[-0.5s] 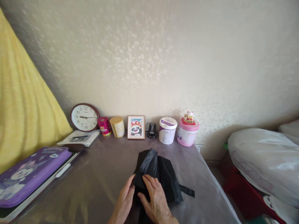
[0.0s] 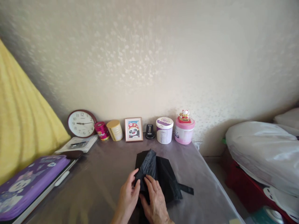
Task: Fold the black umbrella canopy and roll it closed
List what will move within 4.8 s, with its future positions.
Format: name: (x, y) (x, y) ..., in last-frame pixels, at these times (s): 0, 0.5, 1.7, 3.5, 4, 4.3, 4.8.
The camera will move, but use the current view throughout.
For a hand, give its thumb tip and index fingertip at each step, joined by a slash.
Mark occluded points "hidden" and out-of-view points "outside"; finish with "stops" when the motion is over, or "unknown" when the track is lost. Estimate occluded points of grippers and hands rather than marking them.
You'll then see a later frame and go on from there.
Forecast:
black folding umbrella: (152, 176) (153, 177) (152, 177) (155, 183) (177, 195) (168, 192) (161, 185)
left hand: (140, 179)/(139, 170) (145, 163)/(146, 155) (151, 164)/(154, 159) (137, 206)/(133, 177) outside/(144, 185) (150, 223)/(138, 186) (151, 214)/(146, 183)
right hand: (145, 194)/(143, 179) (145, 195)/(144, 179) (137, 203)/(134, 198) (180, 173)/(175, 172) unknown

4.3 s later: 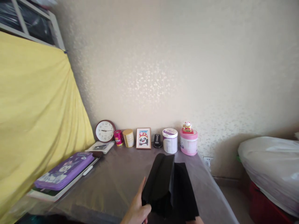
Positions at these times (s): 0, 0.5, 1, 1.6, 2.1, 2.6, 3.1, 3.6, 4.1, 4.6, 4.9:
black folding umbrella: (166, 188) (162, 184) (163, 186) (161, 186) (162, 184) (161, 181) (163, 182) (163, 182) (163, 182) stops
left hand: (149, 208)/(142, 179) (152, 208)/(150, 181) (152, 209)/(150, 186) (153, 216)/(149, 190) (156, 215)/(153, 193) (150, 184)/(154, 189) (162, 174)/(167, 173) (161, 177)/(165, 175) (160, 187)/(163, 179) (158, 193)/(160, 180) unknown

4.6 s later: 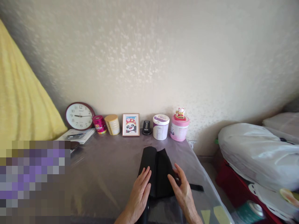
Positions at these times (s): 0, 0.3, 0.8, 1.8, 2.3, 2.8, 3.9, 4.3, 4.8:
right hand: (170, 175)/(175, 165) (166, 181)/(172, 173) (154, 171)/(155, 162) (139, 187)/(135, 187) (139, 193)/(134, 186) (139, 198)/(131, 196) (141, 202)/(135, 206) (169, 172)/(164, 169) (163, 167)/(158, 160)

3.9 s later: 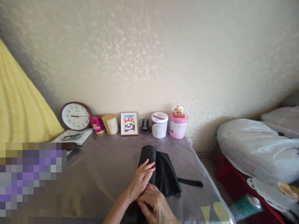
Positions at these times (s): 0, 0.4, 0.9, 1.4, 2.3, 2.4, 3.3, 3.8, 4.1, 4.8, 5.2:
left hand: (151, 171)/(158, 169) (151, 189)/(154, 171) (146, 184)/(149, 168) (146, 185)/(150, 169) (147, 185)/(151, 169) (147, 185)/(151, 169) (147, 191)/(145, 166) (144, 180)/(141, 167) (144, 179)/(142, 167) (132, 178)/(132, 168) (155, 169)/(160, 165)
right hand: (140, 201)/(134, 206) (169, 170)/(163, 167) (163, 165)/(158, 158) (159, 190)/(151, 183) (172, 174)/(171, 170) (169, 174)/(168, 170) (143, 168)/(141, 162) (139, 168)/(137, 164) (149, 169)/(144, 166) (135, 192)/(130, 185) (136, 192)/(130, 186)

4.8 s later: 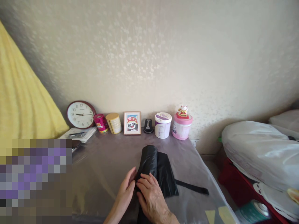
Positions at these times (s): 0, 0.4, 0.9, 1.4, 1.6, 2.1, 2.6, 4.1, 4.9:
left hand: (135, 178)/(135, 167) (159, 170)/(164, 166) (148, 153)/(150, 147) (152, 165)/(157, 160) (151, 168)/(154, 160) (152, 189)/(149, 169) (149, 191)/(143, 171) (146, 189)/(141, 172) (148, 187)/(145, 172)
right hand: (139, 192)/(133, 185) (139, 192)/(133, 186) (138, 192)/(134, 193) (136, 196)/(132, 196) (139, 202)/(133, 203) (166, 171)/(158, 164) (167, 198)/(160, 196) (149, 175)/(147, 164) (142, 179)/(139, 170)

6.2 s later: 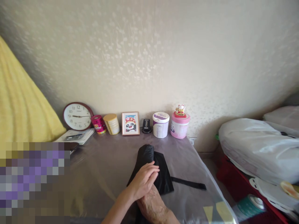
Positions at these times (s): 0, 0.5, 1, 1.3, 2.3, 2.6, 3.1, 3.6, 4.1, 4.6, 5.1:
left hand: (156, 172)/(161, 171) (147, 152)/(150, 147) (152, 170)/(156, 165) (148, 172)/(150, 161) (146, 173)/(149, 161) (145, 173)/(148, 161) (146, 173)/(148, 160) (143, 171)/(146, 160) (137, 165)/(139, 156) (137, 168)/(138, 155) (135, 165)/(136, 154)
right hand: (135, 193)/(128, 189) (135, 193)/(129, 191) (135, 193)/(128, 191) (138, 196)/(132, 200) (164, 184)/(158, 180) (168, 173)/(167, 167) (161, 177)/(163, 169) (146, 174)/(146, 162) (139, 180)/(139, 168) (136, 191)/(133, 179) (133, 192)/(129, 188)

